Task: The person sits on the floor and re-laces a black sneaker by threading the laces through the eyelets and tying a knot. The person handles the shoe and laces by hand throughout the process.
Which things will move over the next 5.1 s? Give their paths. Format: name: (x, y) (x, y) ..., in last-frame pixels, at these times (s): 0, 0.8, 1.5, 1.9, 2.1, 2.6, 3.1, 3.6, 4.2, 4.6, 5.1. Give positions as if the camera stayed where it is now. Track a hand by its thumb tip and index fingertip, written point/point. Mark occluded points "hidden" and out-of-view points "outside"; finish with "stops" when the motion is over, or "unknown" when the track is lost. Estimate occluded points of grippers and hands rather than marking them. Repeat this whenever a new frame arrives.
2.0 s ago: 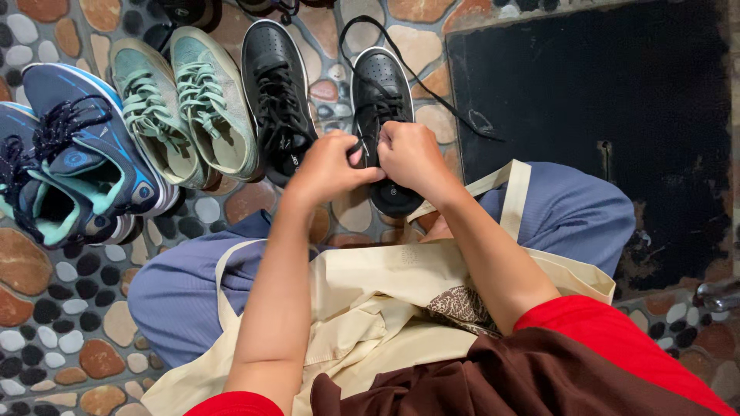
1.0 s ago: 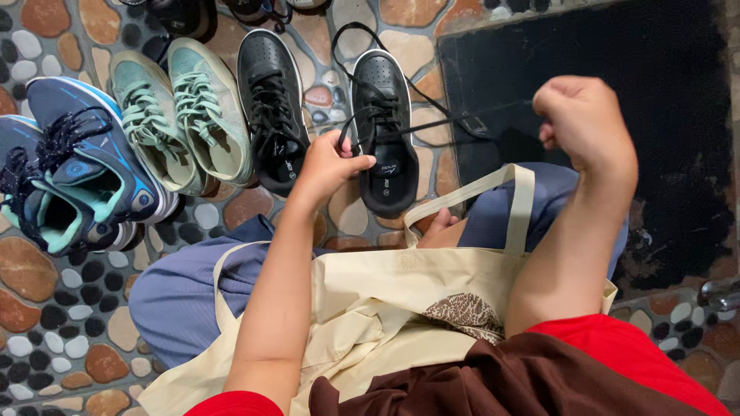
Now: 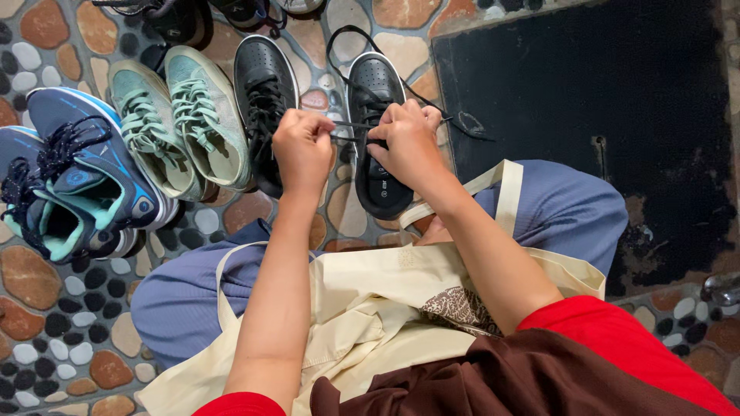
black shoelace: (358, 124) (356, 123) (356, 123) (358, 123) (358, 123) (359, 125) (366, 119) (380, 126) (377, 121) (371, 119) (370, 118)
left hand: (324, 127)/(326, 124) (324, 135)/(327, 125) (328, 136)/(327, 123) (327, 132)/(328, 122) (328, 129)/(327, 120) (328, 130)/(326, 130) (369, 155)/(339, 152) (366, 152)/(345, 151) (361, 152)/(358, 142) (358, 152)/(356, 138) (353, 150)/(350, 134)
right hand: (371, 151)/(371, 138) (373, 149)/(370, 136) (370, 149)/(369, 146) (370, 151)/(369, 145) (370, 150)/(369, 144) (371, 150)/(370, 143) (372, 146)/(376, 140) (413, 130)/(423, 126) (413, 134)/(411, 116) (376, 152)/(375, 146) (389, 144)/(387, 133)

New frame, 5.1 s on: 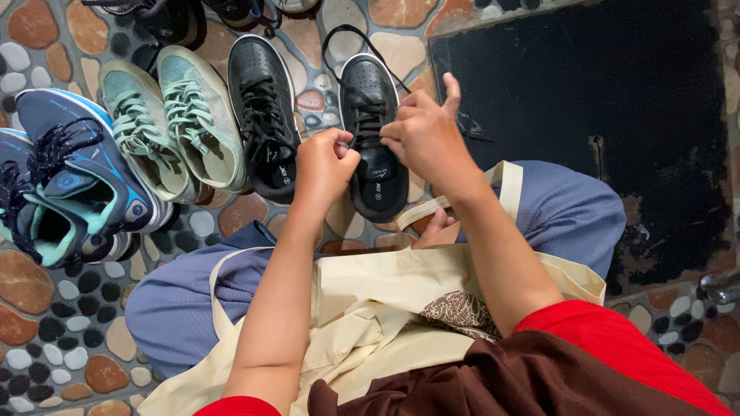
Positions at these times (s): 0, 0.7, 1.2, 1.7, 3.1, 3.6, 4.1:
black shoelace: (369, 119) (409, 105) (385, 106) (394, 96) (385, 103) stops
left hand: (352, 151)/(348, 135) (404, 107)/(393, 124) (319, 83)/(325, 93) (362, 127)/(352, 108) (383, 160)/(381, 152) (384, 157)/(381, 154) (382, 153)/(378, 150)
right hand: (388, 144)/(386, 134) (420, 117)/(420, 111) (442, 130)/(443, 126) (412, 131)/(408, 123) (393, 137)/(401, 135) (392, 142)/(396, 140) (393, 148)/(397, 139)

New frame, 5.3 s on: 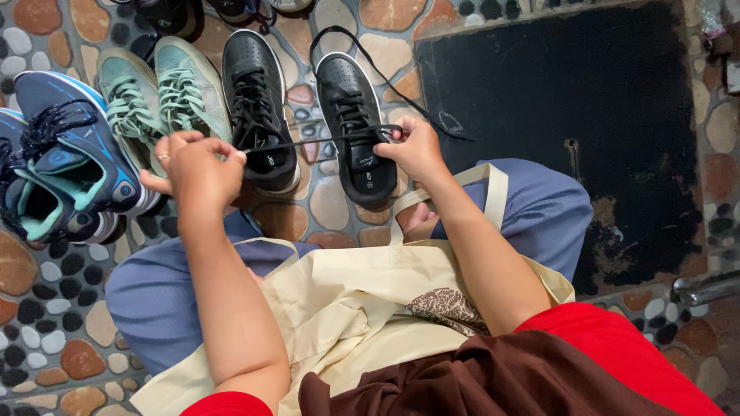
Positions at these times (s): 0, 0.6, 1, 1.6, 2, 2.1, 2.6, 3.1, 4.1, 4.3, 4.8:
black sneaker with white sole: (357, 131) (353, 133) (354, 136) (353, 135) (352, 135) (352, 135) (351, 133) (344, 130) (369, 149) (369, 148) (365, 132)
black shoelace: (353, 129) (354, 127) (356, 136) (349, 141) (345, 140) (344, 140) (345, 140) (336, 135) (371, 125) (372, 122) (352, 107)
left hand: (244, 156)/(235, 159) (341, 140)/(332, 143) (336, 158)/(329, 158) (308, 157)/(297, 154) (277, 162)/(266, 165) (278, 161)/(269, 164) (291, 177)/(283, 177) (334, 160)/(322, 145) (342, 158)/(338, 161) (341, 158)/(339, 159) (337, 146)/(334, 130)
right hand: (377, 149)/(395, 141) (368, 153)/(375, 130) (370, 151)/(387, 132) (371, 150)/(388, 124) (377, 145)/(384, 128) (379, 140)/(383, 127) (368, 140)/(363, 130) (345, 144)/(337, 132) (397, 114)/(393, 106) (396, 121)/(399, 105) (384, 153)/(395, 124)

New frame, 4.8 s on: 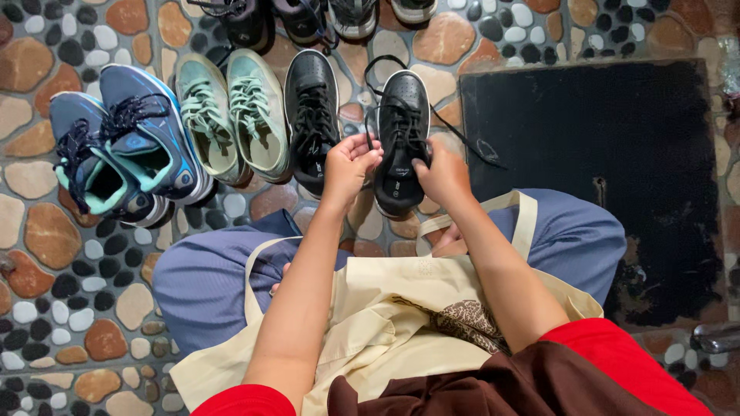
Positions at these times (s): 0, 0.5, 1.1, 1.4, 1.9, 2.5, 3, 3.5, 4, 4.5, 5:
black shoelace: (393, 118) (391, 118) (391, 116) (392, 116) (393, 120) (393, 121) (392, 123) (408, 135) (406, 130) (406, 133) (410, 135)
left hand: (375, 151)/(373, 137) (374, 142)/(373, 130) (383, 146)/(376, 134) (385, 146)/(379, 137) (386, 151)/(381, 141) (381, 154)/(370, 156) (385, 170)/(373, 153) (383, 168)/(366, 161) stops
right hand: (416, 161)/(428, 138) (384, 157)/(393, 158) (391, 161)/(387, 160) (392, 161)/(387, 159) (395, 159)/(389, 158) (395, 159)/(390, 165) (403, 162)/(395, 171) (432, 162)/(429, 174) (401, 173)/(410, 163) (406, 168)/(410, 167) (434, 179)/(436, 179)

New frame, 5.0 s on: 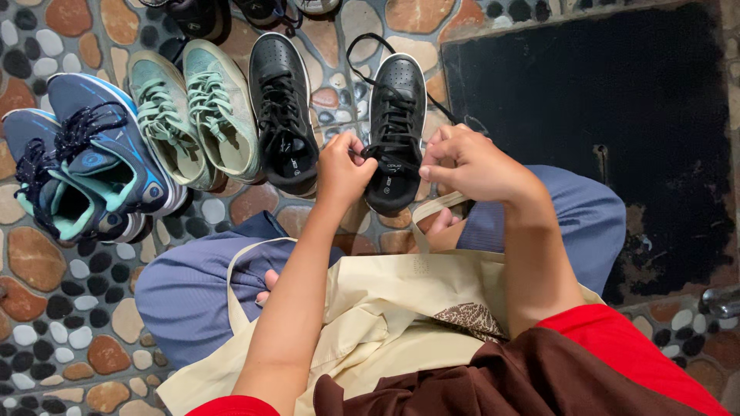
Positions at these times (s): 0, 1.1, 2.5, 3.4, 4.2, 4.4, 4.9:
black sneaker with white sole: (395, 133) (381, 122) (377, 115) (383, 122) (391, 120) (397, 123) (393, 111)
black shoelace: (395, 125) (380, 110) (372, 107) (374, 98) (378, 66) (375, 54) (384, 45)
left hand: (368, 158)/(357, 153) (354, 140)/(351, 119) (355, 104)/(353, 102) (356, 86)/(363, 76) (342, 68)/(343, 63) (327, 51)/(326, 45) (359, 62)/(359, 52)
right hand: (424, 176)/(426, 174) (432, 162)/(439, 149) (378, 103)/(396, 104) (373, 86)/(372, 93) (414, 61)/(411, 69) (424, 55)/(421, 65) (423, 31)/(414, 37)

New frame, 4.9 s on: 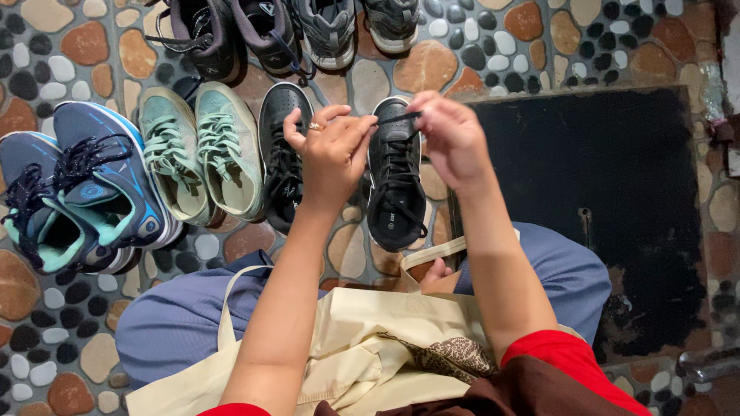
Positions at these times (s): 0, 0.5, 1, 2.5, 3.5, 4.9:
black shoelace: (395, 119) (417, 126) (420, 128) (428, 127) (397, 119) (393, 147)
left hand: (371, 132)/(372, 124) (401, 129)/(408, 124) (410, 126)/(408, 137) (308, 107)/(318, 121) (373, 141)/(369, 138) (375, 149)/(373, 144)
right hand: (432, 112)/(423, 116) (432, 114)/(426, 125) (433, 124)/(427, 133) (493, 77)/(491, 76) (420, 110)/(419, 106) (405, 151)/(417, 139)

